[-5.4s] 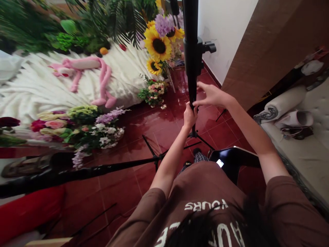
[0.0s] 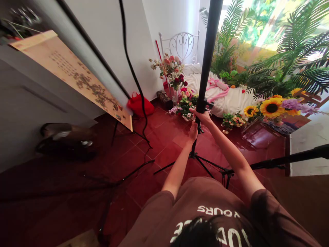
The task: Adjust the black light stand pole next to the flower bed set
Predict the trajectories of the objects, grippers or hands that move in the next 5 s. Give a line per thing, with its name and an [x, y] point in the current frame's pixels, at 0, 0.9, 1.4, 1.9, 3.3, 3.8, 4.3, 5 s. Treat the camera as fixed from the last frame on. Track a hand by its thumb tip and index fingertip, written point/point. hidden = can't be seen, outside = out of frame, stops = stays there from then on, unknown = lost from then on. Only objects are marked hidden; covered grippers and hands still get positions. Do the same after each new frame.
black light stand with lamp head: [280, 162] [280, 162] [280, 162] [280, 162] [280, 162] [280, 162] [325, 150] [324, 149]
left hand: [196, 121]/[200, 122] [199, 123]/[199, 123] [199, 123]/[199, 123] [200, 123]/[199, 122] [207, 152]/[205, 150] [262, 158]/[260, 157] [278, 163]/[278, 161] [278, 163]/[276, 162]
right hand: [190, 109]/[195, 113] [201, 130]/[205, 133] [204, 128]/[202, 134] [204, 128]/[203, 135] [221, 139]/[216, 146] [275, 168]/[271, 171] unknown

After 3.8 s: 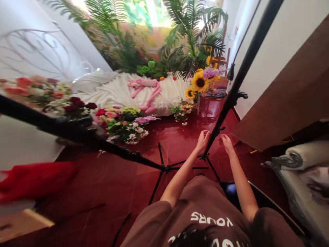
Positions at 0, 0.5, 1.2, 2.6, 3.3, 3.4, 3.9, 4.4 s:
black light stand with lamp head: [230, 100] [228, 103] [227, 103] [229, 102] [223, 117] [222, 118] stops
left hand: [208, 133]/[208, 132] [219, 128]/[219, 126] [219, 128]/[219, 127] [219, 128]/[219, 127] [223, 131]/[218, 127] stops

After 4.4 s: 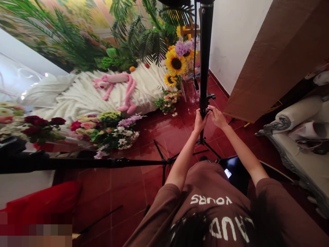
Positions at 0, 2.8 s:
black light stand with lamp head: [204, 101] [199, 109]
black tripod light stand: [51, 164] [47, 150]
right hand: [210, 111]/[207, 107] [121, 157]/[128, 164]

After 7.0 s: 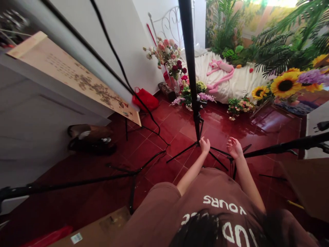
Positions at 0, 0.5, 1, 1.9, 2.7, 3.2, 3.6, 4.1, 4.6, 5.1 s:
black light stand with lamp head: [303, 143] [303, 143] [312, 142] [313, 143] [321, 141] outside outside outside outside outside
right hand: [231, 138]/[232, 139] [270, 162]/[270, 162] [296, 151]/[292, 154] [294, 154]/[293, 153] [290, 133]/[288, 140] [326, 118]/[321, 125] [316, 133]/[316, 131] [300, 154]/[294, 148] [299, 146]/[295, 146] [295, 147]/[296, 148]

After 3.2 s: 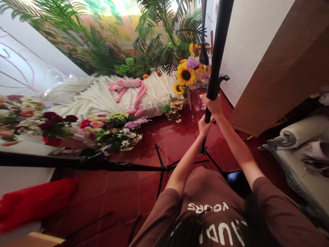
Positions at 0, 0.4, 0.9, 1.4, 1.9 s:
right hand: [200, 94]/[203, 99] [204, 107]/[204, 105] [215, 121]/[211, 119] [212, 116]/[212, 116] [213, 118]/[214, 117]

